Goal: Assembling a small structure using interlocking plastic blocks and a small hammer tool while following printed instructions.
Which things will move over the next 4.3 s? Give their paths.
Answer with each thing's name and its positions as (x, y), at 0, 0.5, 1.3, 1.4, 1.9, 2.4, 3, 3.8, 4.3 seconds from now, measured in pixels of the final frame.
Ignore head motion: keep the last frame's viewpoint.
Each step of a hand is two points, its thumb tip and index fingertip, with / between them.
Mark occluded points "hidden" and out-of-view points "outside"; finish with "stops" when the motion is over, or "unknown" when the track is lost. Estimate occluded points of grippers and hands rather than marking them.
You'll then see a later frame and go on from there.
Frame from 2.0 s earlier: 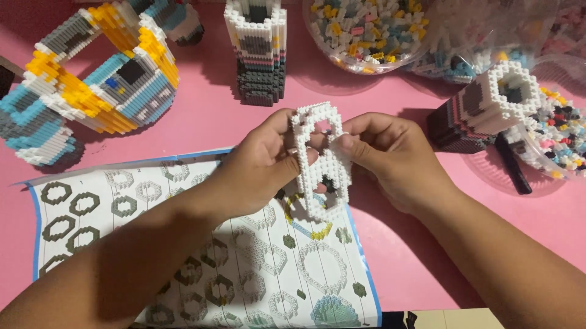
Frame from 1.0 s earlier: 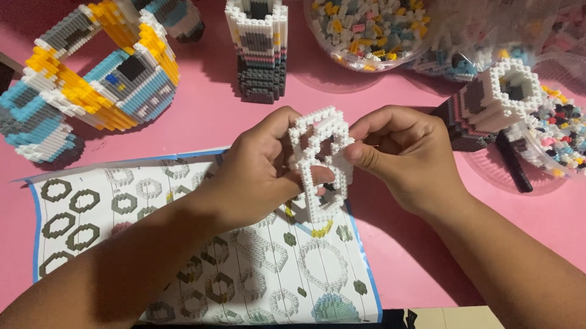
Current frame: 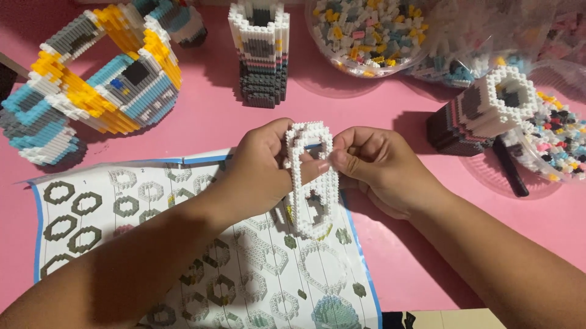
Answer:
white block plate with two openings: (310, 178) (310, 180) (311, 183) (312, 182) (298, 160) (318, 170) (323, 154) (328, 141) (322, 156)
left hand: (326, 165)/(300, 159) (325, 165)/(300, 161) (324, 168)/(315, 157) (323, 168)/(315, 156) (304, 153)/(293, 150) (323, 179)/(313, 158) (336, 216)/(317, 99) (305, 144)/(282, 101) (323, 162)/(324, 140)
right hand: (333, 158)/(334, 159) (330, 160)/(334, 166) (335, 164)/(337, 170) (337, 163)/(338, 169) (302, 212)/(310, 177) (341, 195)/(345, 204) (347, 172)/(340, 146) (359, 154)/(356, 151) (362, 153)/(346, 163)

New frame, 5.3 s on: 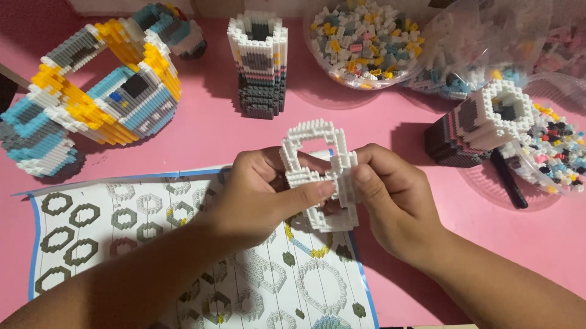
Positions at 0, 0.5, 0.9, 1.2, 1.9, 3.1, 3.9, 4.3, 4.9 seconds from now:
white block plate with two openings: (320, 176) (325, 188) (325, 174) (326, 148) (313, 157) (305, 156) (308, 158) (308, 158) (305, 151)
left hand: (331, 187)/(337, 173) (334, 199)/(333, 183) (330, 188)/(325, 167) (328, 196)/(318, 171) (323, 178)/(332, 178) (329, 183)/(322, 178) (335, 184)/(325, 192) (335, 183)/(326, 190) (309, 175)/(311, 152)
right hand: (359, 169)/(344, 186) (362, 170)/(360, 191) (362, 177)/(360, 180) (347, 178)/(362, 164) (341, 178)/(333, 157) (335, 177)/(330, 166) (340, 173)/(336, 177) (340, 171)/(338, 183) (332, 174)/(344, 149)

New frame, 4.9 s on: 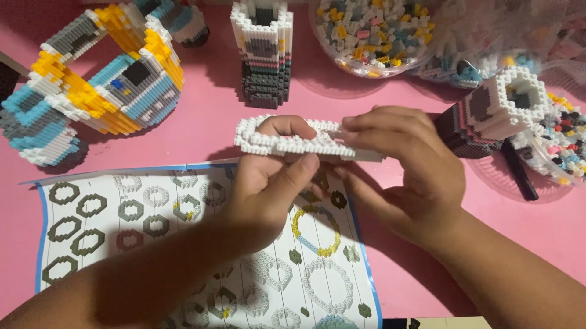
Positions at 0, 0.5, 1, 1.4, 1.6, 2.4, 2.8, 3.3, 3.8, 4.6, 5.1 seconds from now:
white block plate with two openings: (309, 140) (354, 119) (356, 183) (343, 188) (338, 188) (329, 180) (328, 175) (339, 193) (358, 198) (364, 186) (325, 163)
left hand: (314, 164)/(316, 142) (351, 201)/(325, 115) (341, 210)/(389, 166) (366, 233)/(361, 123) (349, 233)/(355, 140) (331, 209)/(328, 112) (333, 214)/(333, 115) (327, 231)/(336, 122) (319, 165)/(334, 141) (327, 164)/(335, 163) (308, 134)/(311, 133)
right hand: (337, 164)/(350, 137) (419, 93)/(421, 94) (362, 164)/(371, 172) (356, 180)/(355, 172) (364, 183)/(356, 174) (348, 174)/(350, 161) (336, 199)/(336, 156) (355, 200)/(345, 176) (358, 195)/(339, 187) (392, 186)/(338, 196) (341, 152)/(330, 162)

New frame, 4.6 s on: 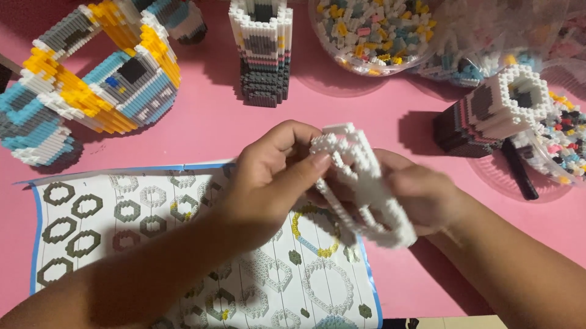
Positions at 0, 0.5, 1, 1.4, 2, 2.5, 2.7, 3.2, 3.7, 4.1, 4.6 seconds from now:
white block plate with two openings: (362, 186) (323, 162) (319, 170) (312, 185) (311, 191) (307, 195) (311, 202) (313, 180) (356, 112) (348, 110) (370, 89)
left hand: (324, 163)/(332, 163) (305, 133)/(308, 132) (299, 151)/(309, 120) (314, 139)/(315, 138) (314, 135)/(311, 143) (303, 136)/(305, 150) (309, 151)/(304, 158) (288, 122)/(296, 107) (337, 177)/(312, 124) (315, 160)/(311, 122) (332, 170)/(333, 131)
right hand: (389, 186)/(336, 196) (338, 151)/(327, 161) (333, 161)/(323, 175) (325, 166)/(309, 182) (320, 160)/(321, 192) (312, 163)/(304, 192) (312, 178)/(309, 206) (330, 156)/(316, 180) (388, 112)/(375, 128) (369, 125)/(361, 131) (383, 124)/(381, 127)

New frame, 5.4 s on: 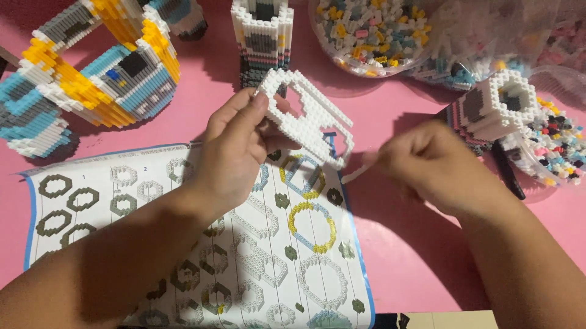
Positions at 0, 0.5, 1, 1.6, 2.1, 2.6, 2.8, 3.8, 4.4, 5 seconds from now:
white block plate with two openings: (305, 117) (315, 201) (315, 203) (317, 135) (288, 133) (292, 130) (292, 130) (292, 122) (289, 162) (284, 180)
small white block strip: (357, 172) (361, 185) (361, 185) (361, 185) (361, 185) (361, 185) (361, 185) (361, 185) (361, 185) hidden
curved white block segment: hidden hidden hidden hidden hidden hidden hidden (383, 140) (369, 134) (400, 127)
left hand: (259, 99)/(272, 113) (315, 144)/(331, 160) (330, 152)/(330, 176) (305, 149)/(307, 127) (317, 144)/(286, 127) (319, 149)/(267, 166) (317, 146)/(289, 181) (221, 104)/(299, 108) (296, 122)/(325, 114) (293, 132)/(301, 132)
right hand: (372, 164)/(410, 195) (325, 169)/(321, 139) (338, 166)/(340, 162) (363, 122)/(363, 137) (337, 152)/(331, 159) (328, 153)/(325, 161) (329, 154)/(327, 166) (387, 132)/(373, 121) (356, 149)/(367, 140) (357, 148)/(358, 136)

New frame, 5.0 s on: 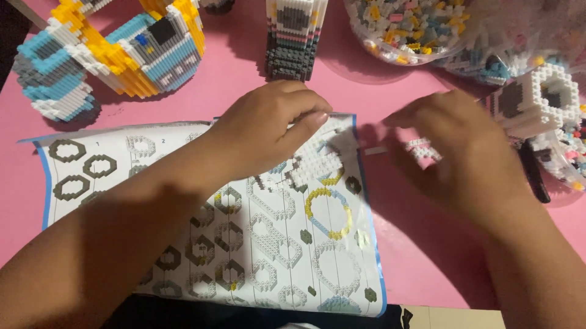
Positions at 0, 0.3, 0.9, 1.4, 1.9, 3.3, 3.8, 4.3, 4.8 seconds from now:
white block plate with two openings: (307, 164) (303, 156) (320, 162) (344, 158) (348, 149) (329, 159) (330, 159) (328, 163) (319, 159)
left hand: (322, 115)/(327, 117) (310, 107)/(327, 108) (343, 101)/(327, 121) (294, 139)/(299, 150) (304, 160)/(312, 162) (315, 185)/(340, 179) (313, 185)/(337, 179) (313, 186)/(336, 184) (289, 185)/(325, 140)
right hand: (385, 137)/(388, 124) (347, 195)/(315, 170) (351, 189)/(336, 175) (361, 178)/(348, 143) (353, 190)/(341, 154) (358, 185)/(359, 178) (357, 187)/(366, 182) (349, 182)/(352, 177) (360, 180)/(361, 172)

